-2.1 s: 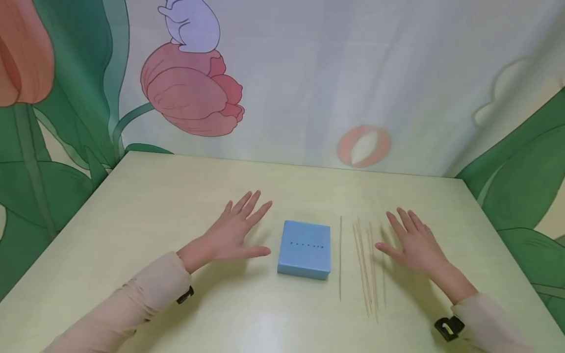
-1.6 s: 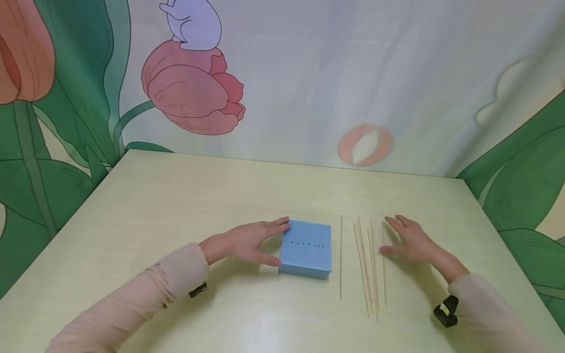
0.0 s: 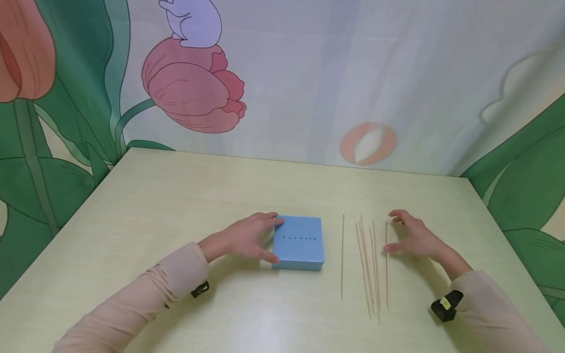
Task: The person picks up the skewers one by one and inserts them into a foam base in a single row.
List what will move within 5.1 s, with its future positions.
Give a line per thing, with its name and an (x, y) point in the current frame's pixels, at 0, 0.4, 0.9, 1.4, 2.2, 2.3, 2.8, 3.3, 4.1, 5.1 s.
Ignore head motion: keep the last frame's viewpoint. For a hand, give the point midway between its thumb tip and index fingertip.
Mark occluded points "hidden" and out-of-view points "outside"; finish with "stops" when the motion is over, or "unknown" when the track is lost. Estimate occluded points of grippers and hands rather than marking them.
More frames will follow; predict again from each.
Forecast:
bamboo skewer: (387, 265) (389, 260) (384, 249) (376, 243) (362, 210) (362, 206) (348, 197) (337, 196) (313, 201) (295, 201)
right hand: (377, 226) (381, 220) (377, 210) (370, 206) (364, 179) (362, 178) (346, 172) (334, 174) (309, 191) (292, 196)

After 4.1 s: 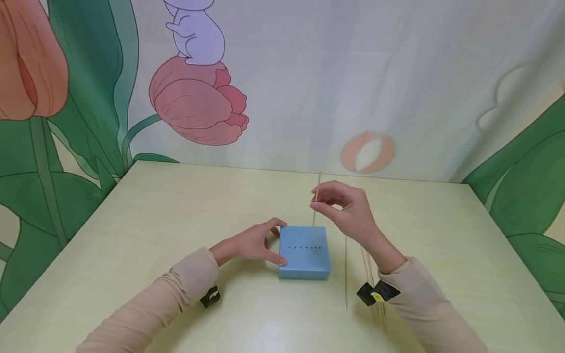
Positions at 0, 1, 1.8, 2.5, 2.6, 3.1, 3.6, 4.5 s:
bamboo skewer: (315, 208) (297, 209) (296, 212) (292, 218) stops
right hand: (310, 198) (294, 203) (293, 204) (289, 214) (292, 213) (323, 222) (351, 229) (367, 234)

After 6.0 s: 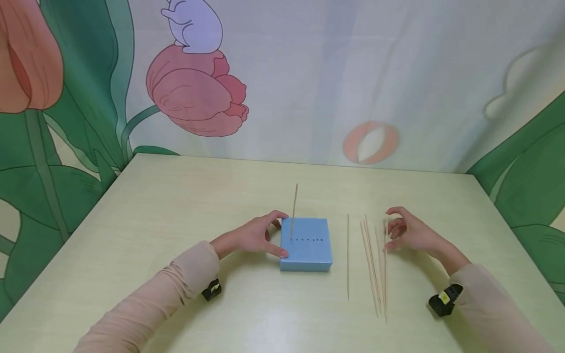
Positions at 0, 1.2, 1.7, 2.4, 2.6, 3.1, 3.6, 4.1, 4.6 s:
bamboo skewer: (385, 261) (380, 235) (376, 220) (351, 209) (344, 205) (325, 202) (312, 202) (304, 208) (301, 212)
right hand: (377, 225) (378, 200) (372, 199) (347, 195) (340, 195) (322, 194) (309, 195) (301, 200) (297, 206)

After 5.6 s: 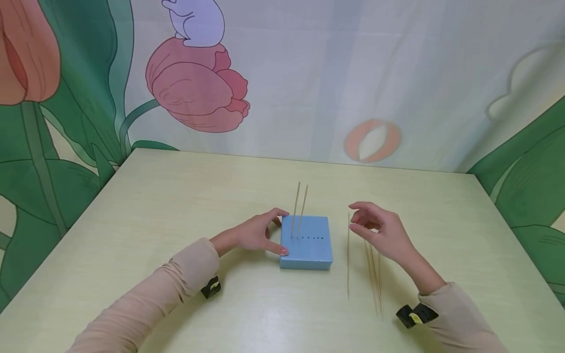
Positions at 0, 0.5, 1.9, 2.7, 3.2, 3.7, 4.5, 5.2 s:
bamboo skewer: (380, 275) (380, 275) (380, 275) (382, 270) (386, 268) (388, 252) (382, 229) (369, 207)
right hand: (344, 214) (360, 223) (368, 234) (371, 232) (380, 222) (384, 207) (375, 211) (361, 203)

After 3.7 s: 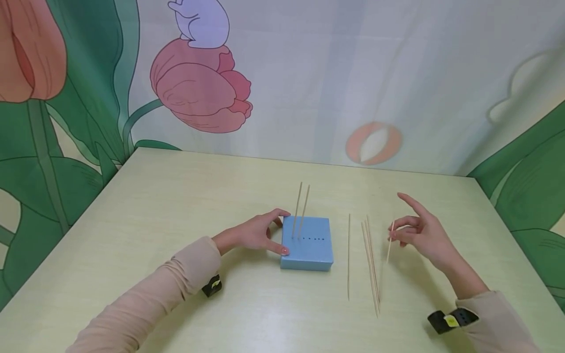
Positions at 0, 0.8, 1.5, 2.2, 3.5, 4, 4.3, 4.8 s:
bamboo skewer: (388, 253) (383, 230) (370, 208) (341, 203) (312, 207) (309, 212) stops
right hand: (385, 208) (376, 213) (362, 204) (336, 201) (309, 204) (307, 209) (323, 215) (350, 226)

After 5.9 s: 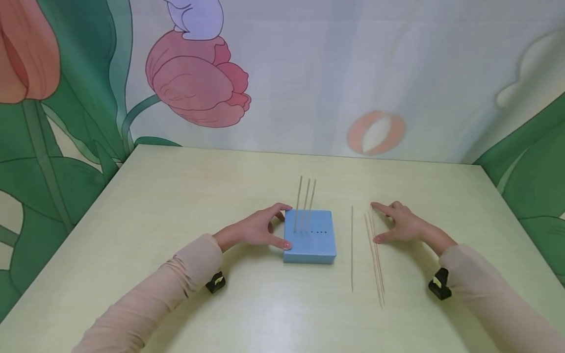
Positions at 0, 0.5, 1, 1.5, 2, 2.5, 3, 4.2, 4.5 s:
bamboo skewer: (378, 255) (380, 252) (384, 248) (385, 231) (377, 208) (371, 199) (353, 197) (323, 196) (322, 197)
right hand: (365, 218) (367, 219) (376, 211) (377, 195) (374, 183) (364, 191) (348, 194) (320, 195) (319, 195)

